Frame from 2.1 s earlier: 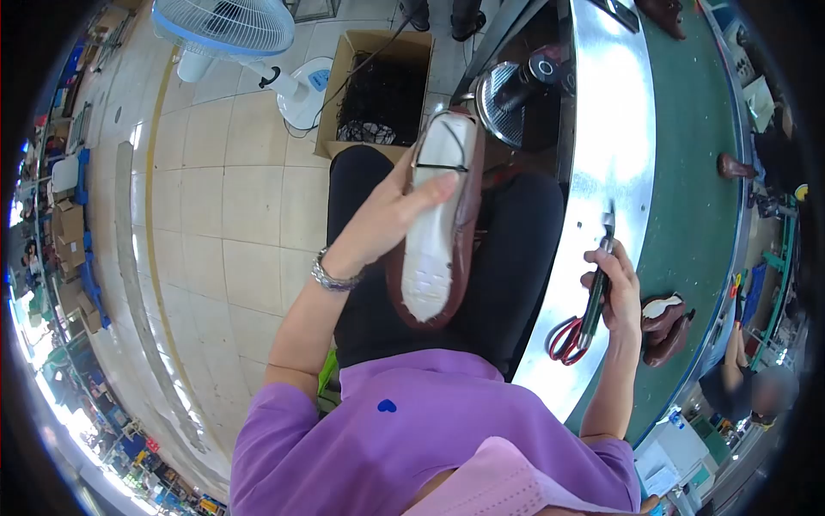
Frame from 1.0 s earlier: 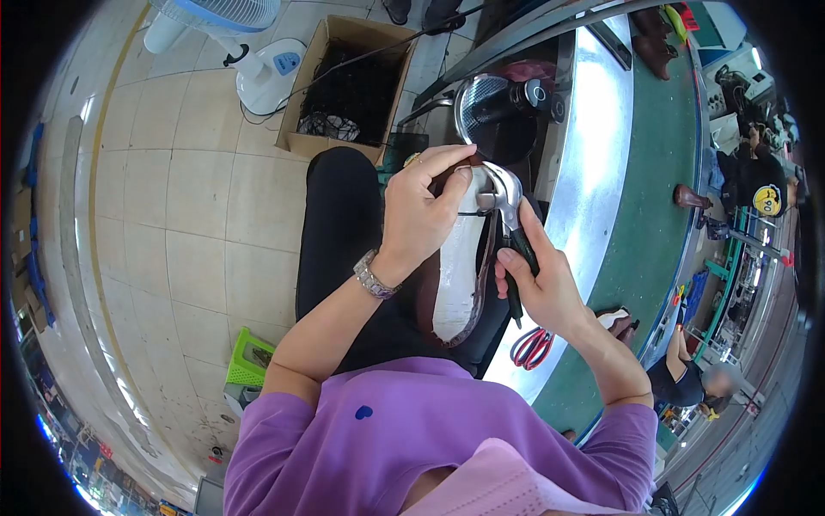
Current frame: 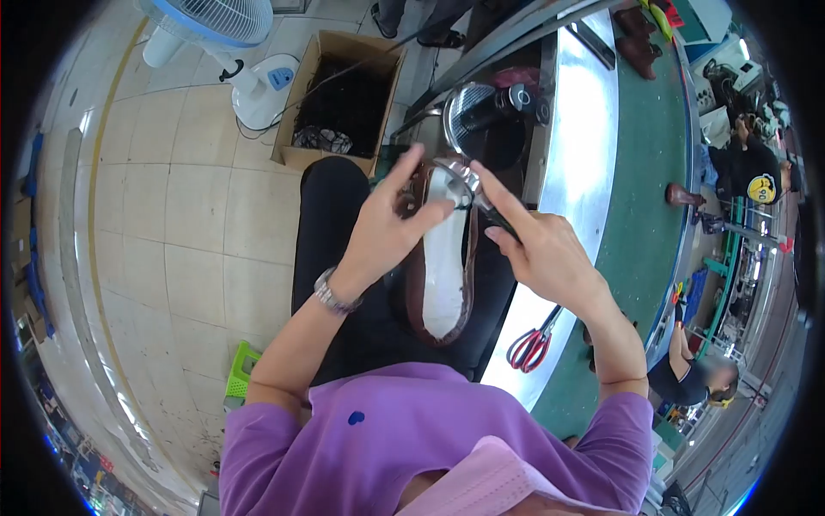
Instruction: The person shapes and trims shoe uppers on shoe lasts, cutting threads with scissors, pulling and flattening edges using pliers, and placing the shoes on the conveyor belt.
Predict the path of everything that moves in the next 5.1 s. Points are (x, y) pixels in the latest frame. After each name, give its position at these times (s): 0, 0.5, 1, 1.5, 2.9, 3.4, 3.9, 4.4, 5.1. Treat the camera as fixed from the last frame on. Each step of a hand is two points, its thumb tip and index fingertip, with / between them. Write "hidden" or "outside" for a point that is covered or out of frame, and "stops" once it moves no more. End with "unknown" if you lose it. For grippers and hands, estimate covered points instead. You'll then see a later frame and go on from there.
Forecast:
brown leather boot on a last: (441, 252) (484, 255) (441, 311) (440, 329) (459, 279) (417, 252) (448, 258) (444, 262) (446, 255)
green-handled lasting pliers: (483, 204) (553, 256) (476, 355) (461, 364) (547, 257) (547, 263) stops
red-handled scissors: (535, 341) (535, 341) (535, 341) (535, 341) (535, 341) (547, 340) (575, 351) (484, 314) (593, 228)
left hand: (445, 209)/(417, 147) (468, 327)/(449, 210) (413, 362)/(424, 261) (456, 295)/(449, 286) (443, 311)/(447, 255) (403, 231)/(399, 200) (440, 234)/(418, 218) (427, 233)/(411, 247) (384, 281)/(387, 269)
right hand: (499, 235)/(484, 168) (545, 275)/(568, 254) (477, 363)/(468, 347) (458, 354)/(455, 380) (543, 281)/(560, 259) (537, 342)/(549, 342) (568, 354)/(557, 342) (493, 298)/(474, 329) (574, 250)/(586, 241)

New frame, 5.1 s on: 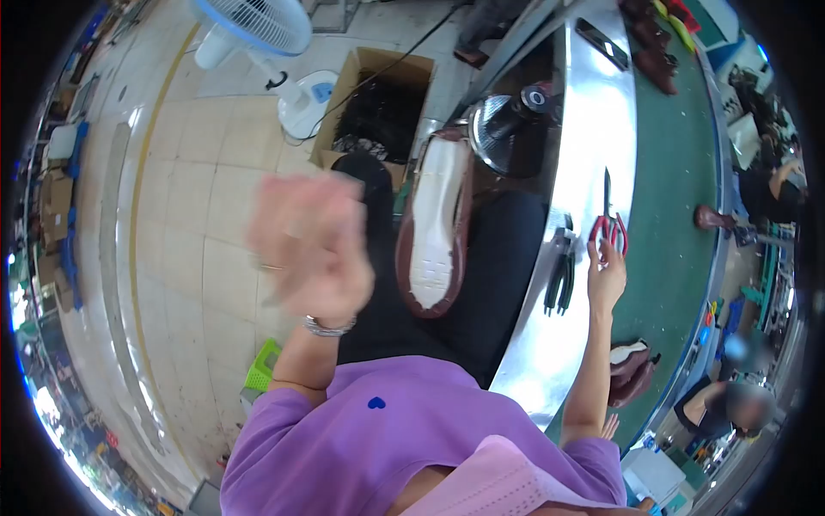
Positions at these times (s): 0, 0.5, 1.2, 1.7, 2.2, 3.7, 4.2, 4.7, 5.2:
brown leather boot on a last: (434, 222) (434, 222) (434, 225) (419, 230) (424, 230) (513, 182) (513, 172) (504, 169) (501, 161)
green-handled lasting pliers: (563, 264) (558, 271) (470, 230) (444, 170) (417, 181) (558, 223) (560, 185) (546, 171) (517, 158)
left hand: (341, 202)/(339, 186) (426, 212)/(388, 212) (421, 180)/(435, 158) (426, 190)/(434, 165) (409, 210)/(417, 190) (503, 211)/(523, 162) (502, 204)/(517, 160) (502, 197)/(510, 161) (456, 178)/(466, 141)
right hand: (590, 248)/(603, 240) (545, 280)/(551, 242) (494, 267)/(452, 202) (472, 200)/(423, 162) (454, 213)/(405, 157) (553, 240)/(561, 199) (561, 212)/(566, 163) (543, 200)/(549, 136) (514, 196)/(514, 129)

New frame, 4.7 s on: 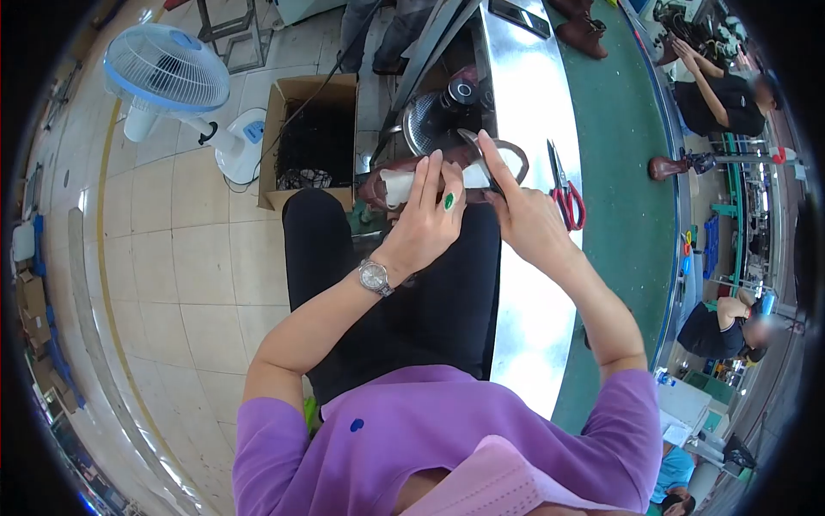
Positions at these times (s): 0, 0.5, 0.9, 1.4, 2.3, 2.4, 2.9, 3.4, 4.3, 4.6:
brown leather boot on a last: (449, 178) (448, 178) (437, 177) (398, 241) (403, 303) (404, 307) (399, 290) (421, 246) (619, 302) (619, 302)
brown leather boot on a last: (583, 36) (583, 36) (583, 36) (583, 36) (583, 36) (583, 36) (583, 36) (583, 36) (586, 45) (583, 53)
green-handled lasting pliers: (490, 168) (459, 165) (439, 159) (505, 248) (453, 351) (455, 351) (466, 316) (531, 295) stops
left hand: (453, 204)/(452, 169) (403, 201)/(404, 162) (408, 213)/(389, 134) (422, 245)/(403, 209) (425, 286)/(410, 270) (424, 292)/(410, 279) (420, 274)/(412, 262) (513, 171)/(547, 196) (541, 123)/(539, 98) (541, 123)/(539, 98)
right hand: (493, 198)/(485, 136) (464, 203)/(449, 140) (464, 195)/(440, 129) (506, 265)/(504, 230) (437, 342)/(435, 332) (437, 347)/(440, 332) (455, 322)/(461, 305) (528, 342)/(556, 268) (589, 40)/(603, 33) (598, 38)/(602, 42)

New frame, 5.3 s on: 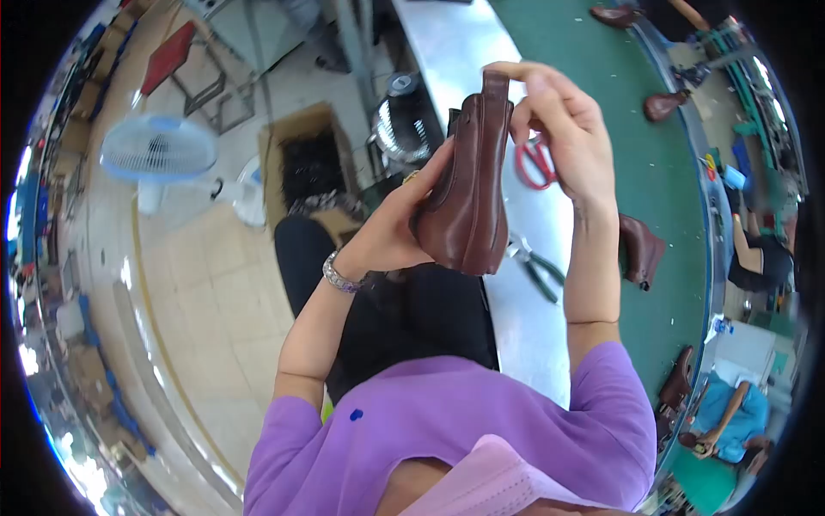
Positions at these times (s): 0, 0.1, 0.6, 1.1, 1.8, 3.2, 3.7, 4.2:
brown leather boot on a last: (468, 187) (427, 217) (383, 270) (388, 303) (396, 301) (354, 244) stops
green-handled lasting pliers: (534, 264) (534, 264) (520, 255) (437, 333) (436, 336) (383, 199) (360, 197) (367, 199)
left hand: (460, 262)/(448, 138) (419, 283)/(400, 176) (385, 327)/(349, 243) (379, 294)/(377, 260) (391, 286)/(385, 274) (320, 210)/(321, 194) (306, 179)/(317, 165) (308, 188)/(317, 169)
right hand: (528, 76)/(498, 81) (529, 106)/(497, 95) (518, 268)/(520, 246) (414, 321)/(412, 322) (407, 336)/(422, 321) (370, 215)/(371, 174) (337, 206)/(343, 169) (356, 215)/(353, 175)

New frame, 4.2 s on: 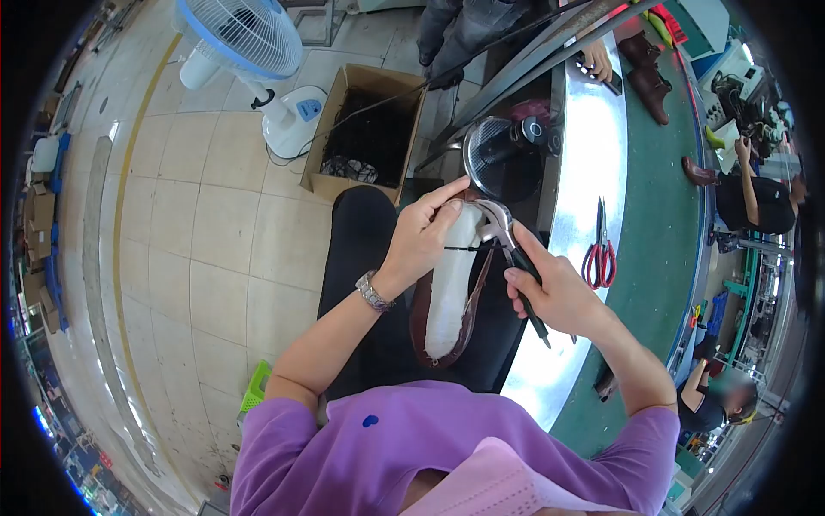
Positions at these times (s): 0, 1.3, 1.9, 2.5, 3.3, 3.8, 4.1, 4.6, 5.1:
green-handled lasting pliers: (514, 258) (522, 217) (564, 299) stops
red-handled scissors: (599, 250) (599, 250) (601, 250) (555, 318) (478, 332) (480, 333) (481, 332) (582, 291) (593, 248)
left hand: (455, 205)/(465, 187) (454, 218)/(453, 176) outside outside outside outside outside (320, 515)/outside (285, 482)/(286, 469)
right hand: (510, 274)/(511, 226) (528, 246)/(535, 180) (602, 273)/(614, 265) (588, 365)/(530, 329) (516, 352)/(452, 348) (510, 346)/(451, 347) (509, 353)/(457, 343) (577, 301)/(568, 290) (598, 245)/(594, 221)

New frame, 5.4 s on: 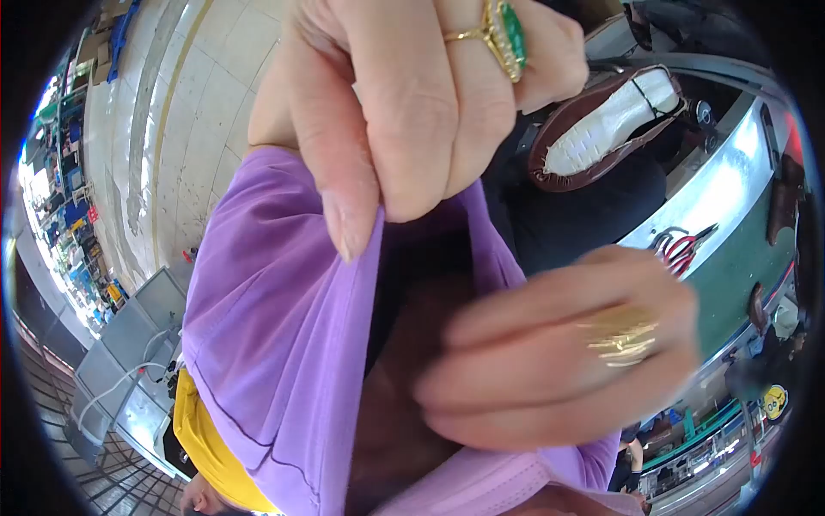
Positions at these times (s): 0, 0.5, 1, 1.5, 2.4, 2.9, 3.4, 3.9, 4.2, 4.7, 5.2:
left hand: (343, 226)/(400, 167) (215, 358)/(274, 292) (161, 416)/(233, 369) (174, 441)/(252, 409) unknown
right hand: (521, 382)/(484, 385) (355, 389)/(356, 359) (262, 431)/(218, 401) (458, 474)/(436, 486) (595, 390)/(610, 386) (587, 366)/(591, 361) (589, 394)/(595, 385) (452, 455)/(434, 447) (373, 458)/(350, 445) (266, 453)/(253, 439) (253, 454)/(244, 438)

